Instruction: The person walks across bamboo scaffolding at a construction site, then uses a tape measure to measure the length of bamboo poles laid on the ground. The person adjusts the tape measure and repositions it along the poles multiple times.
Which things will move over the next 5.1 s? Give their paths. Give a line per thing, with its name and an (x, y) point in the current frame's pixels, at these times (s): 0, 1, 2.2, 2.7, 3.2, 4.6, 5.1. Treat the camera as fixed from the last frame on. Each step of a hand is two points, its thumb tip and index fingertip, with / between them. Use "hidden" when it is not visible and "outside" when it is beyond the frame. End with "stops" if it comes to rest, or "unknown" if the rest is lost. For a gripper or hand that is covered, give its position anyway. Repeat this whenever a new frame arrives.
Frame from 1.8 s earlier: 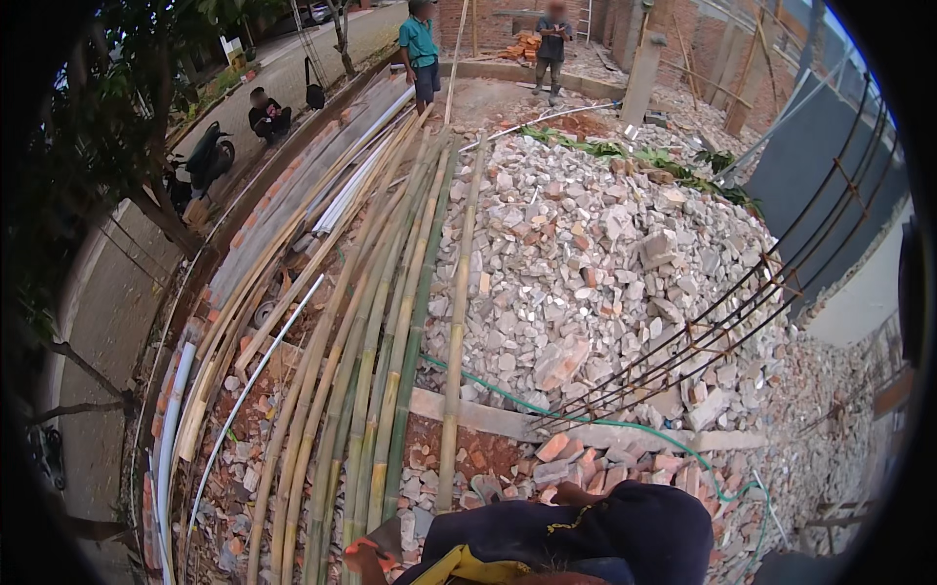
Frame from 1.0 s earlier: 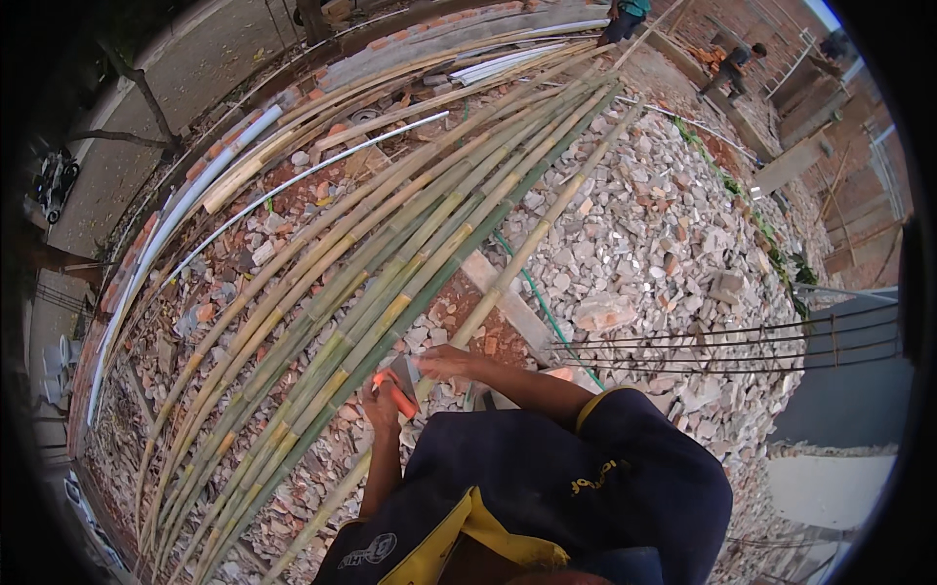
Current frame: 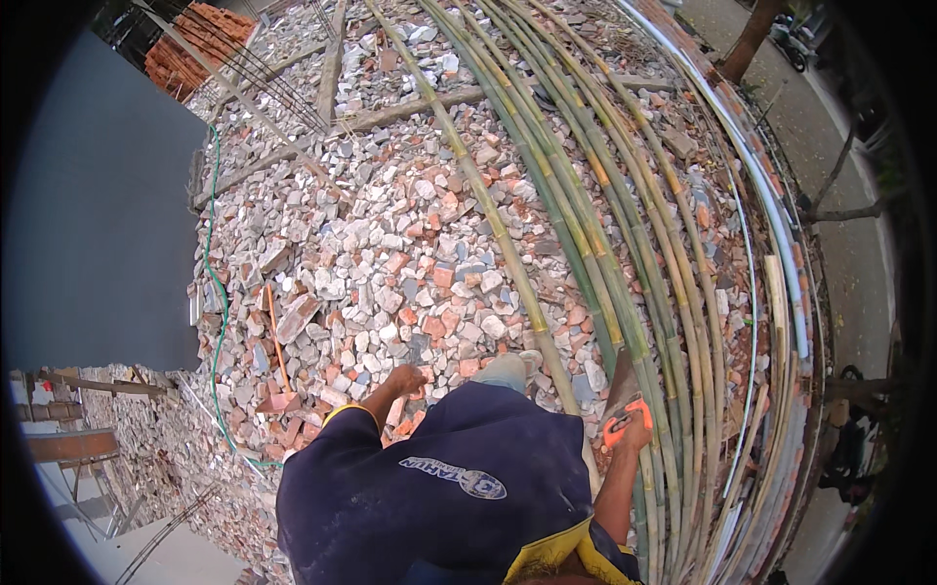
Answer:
hand saw with orange handle: (624, 404) (528, 299) (348, 346) (379, 304) (410, 281) (486, 201) (484, 221)
left hand: (421, 380)/(417, 379) (363, 199)/(361, 194) (480, 196)/(479, 197) (479, 195)/(482, 199) (452, 160)/(453, 160) (365, 166)/(361, 171) (373, 164)/(369, 169)
right hand: (632, 414)/(631, 409) (503, 323)/(511, 327) (338, 325)/(337, 332) (365, 289)/(361, 298) (397, 274)/(401, 279) (465, 209)/(475, 210) (461, 225)/(468, 229)

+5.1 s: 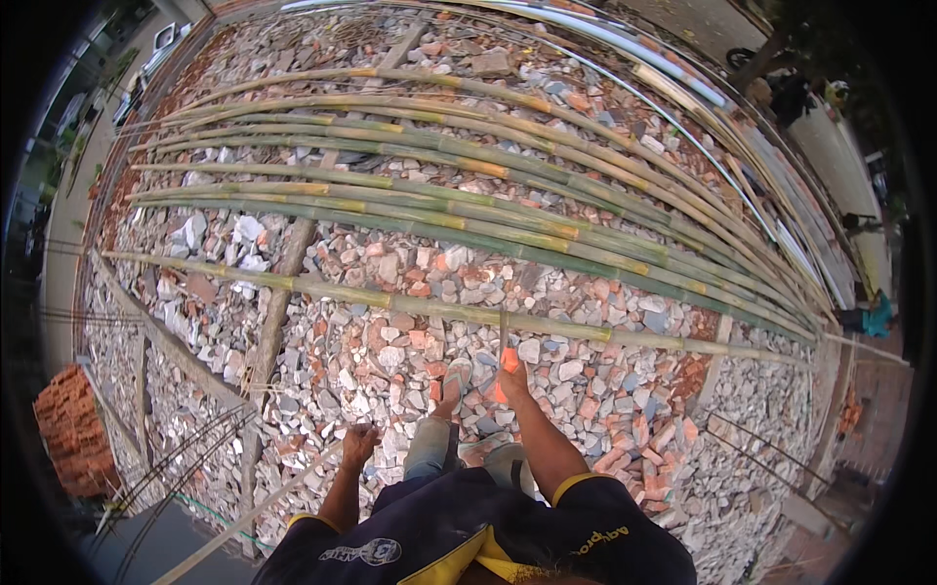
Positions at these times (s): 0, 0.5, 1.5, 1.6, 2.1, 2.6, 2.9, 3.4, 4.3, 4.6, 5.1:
hand saw with orange handle: (505, 344) (500, 347) (500, 346) (499, 347) (499, 346) (509, 354) (511, 342) (510, 353) (507, 350) (509, 351) (520, 356)
left hand: (375, 429)/(376, 434) (361, 412)/(359, 410) (367, 407)/(366, 410) (366, 409)/(366, 409) (365, 410)/(365, 411) (385, 425)/(380, 424) (384, 428)/(381, 428) (367, 429)/(365, 427) (370, 414)/(369, 416) (375, 418)/(374, 417) (395, 425)/(391, 424)
right hand: (498, 371)/(503, 364) (485, 366)/(498, 357) (489, 364)/(500, 357) (487, 363)/(498, 355) (486, 365)/(500, 356) (514, 369)/(515, 356) (512, 368)/(516, 355) (500, 377)/(509, 369) (493, 365)/(506, 354) (499, 370)/(509, 365) (524, 370)/(524, 356)

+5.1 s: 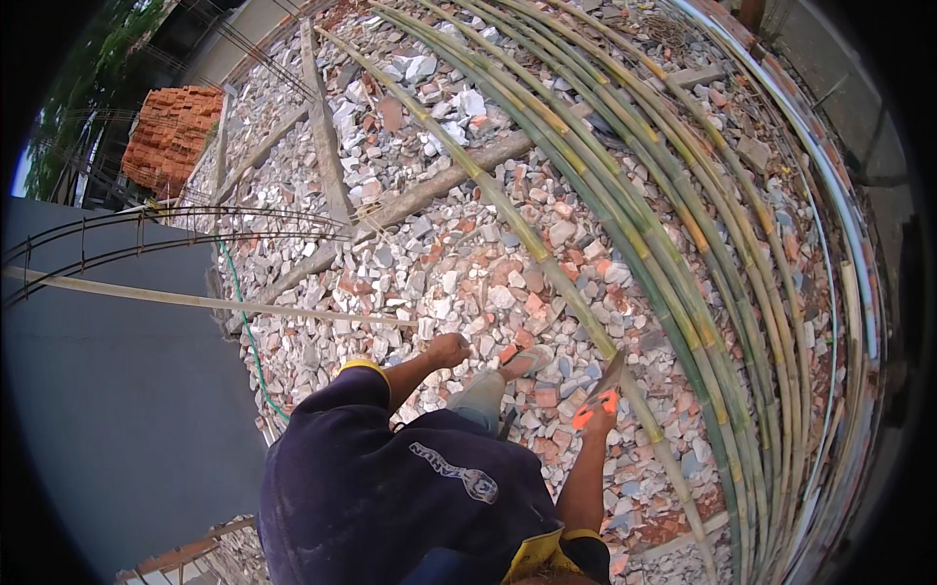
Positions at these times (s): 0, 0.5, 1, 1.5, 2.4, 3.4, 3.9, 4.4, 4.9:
hand saw with orange handle: (602, 392) (603, 384) (601, 381) (600, 381) (598, 380) (601, 387) (607, 385) (579, 399) (570, 400)
left hand: (467, 351)/(463, 347) (459, 337)/(455, 338) (459, 322)/(452, 322) (459, 321)/(453, 320) (468, 315)/(462, 317) (449, 331)/(445, 329) (477, 332)/(471, 330) (576, 337)/(575, 330) (599, 345)/(595, 332)
right hand: (594, 404)/(605, 395) (580, 397)/(587, 395) (580, 383)/(589, 386) (580, 384)/(589, 387) (581, 381)/(588, 384) (579, 400)/(596, 403) (587, 398)/(602, 400) (562, 408)/(582, 408) (546, 420)/(565, 420)

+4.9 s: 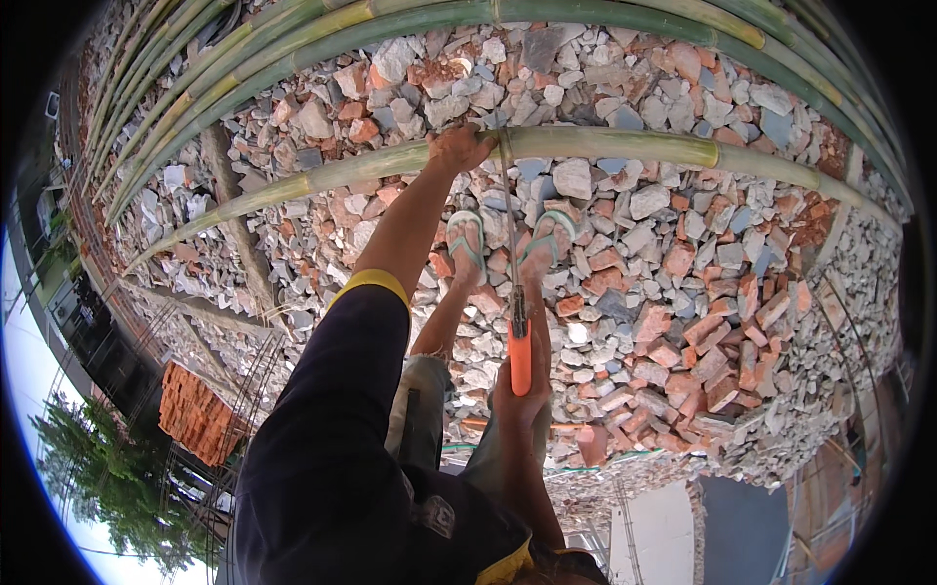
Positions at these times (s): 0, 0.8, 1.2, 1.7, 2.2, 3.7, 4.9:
hand saw with orange handle: (517, 292) (510, 257) (512, 241) (514, 254) (514, 282) (619, 440) (757, 411)
left hand: (490, 143)/(473, 132) (486, 142)/(479, 133) (491, 142)/(479, 132) (494, 146)/(483, 134) (496, 147)/(481, 136) (395, 286)/(379, 257) (802, 324)/(788, 312)
right hand: (512, 360)/(535, 333) (506, 321)/(526, 290) (509, 300)/(526, 270) (506, 309)/(525, 278) (509, 325)/(528, 298) (576, 475)/(587, 469) (749, 417)/(744, 410)

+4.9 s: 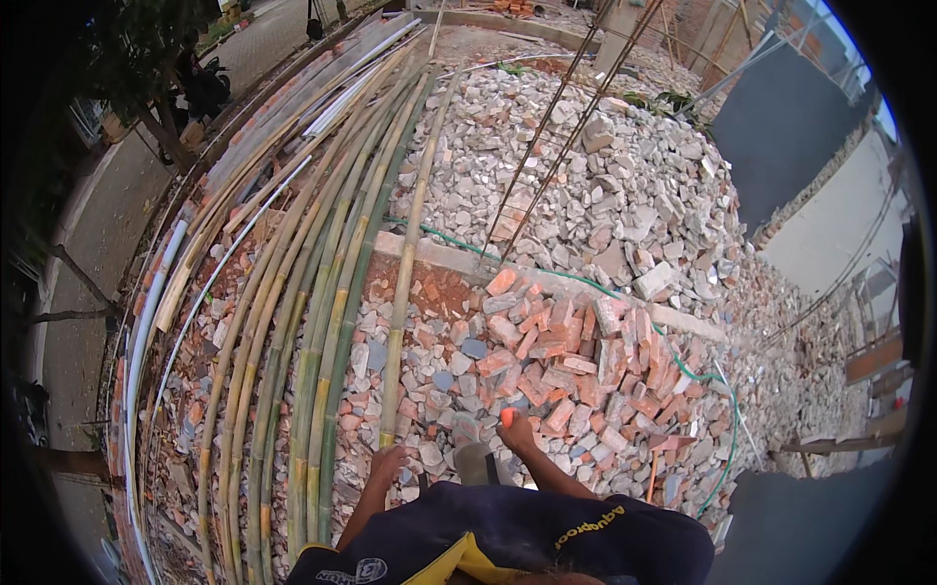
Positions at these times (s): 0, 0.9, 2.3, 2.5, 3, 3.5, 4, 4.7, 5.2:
hand saw with orange handle: (505, 411) (338, 364) (305, 210) (307, 223) (309, 235) (299, 226) (294, 235) (296, 259) (296, 259)
left hand: (398, 448)/(403, 449) (327, 353)/(329, 360) (318, 191)/(323, 200) (316, 202)/(320, 210) (318, 215)/(325, 224) (309, 208)/(314, 215) (296, 237)/(296, 238) (310, 246)/(310, 248) (281, 222)/(286, 228)
right hand: (497, 429)/(510, 419) (509, 258)/(514, 248) (404, 133)/(402, 136) (372, 121)/(367, 125) (385, 136)/(382, 141) (390, 136)/(388, 141) (496, 175)/(498, 177) (464, 210)/(466, 214) (515, 216)/(516, 221)

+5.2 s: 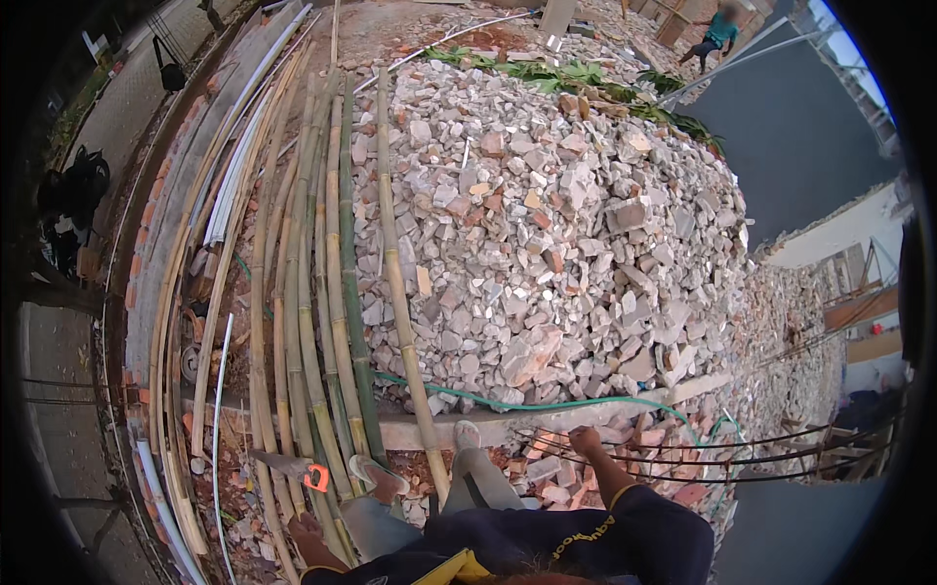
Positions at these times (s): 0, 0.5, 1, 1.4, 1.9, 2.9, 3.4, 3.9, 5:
left hand: (290, 512)/(299, 513) (269, 464)/(274, 465) (230, 489)/(231, 493) (206, 461)/(210, 460) (152, 364)/(160, 367) (118, 311)/(125, 310) (69, 330)/(73, 334) (40, 243)/(38, 251) (254, 6)/(255, 24)
right hand: (571, 438)/(570, 436) (550, 450)/(549, 447) (464, 374)/(464, 367) (448, 374)/(452, 376) (385, 286)/(387, 290) (408, 284)/(410, 283) (359, 199)/(364, 203) (355, 186)/(357, 190) outside

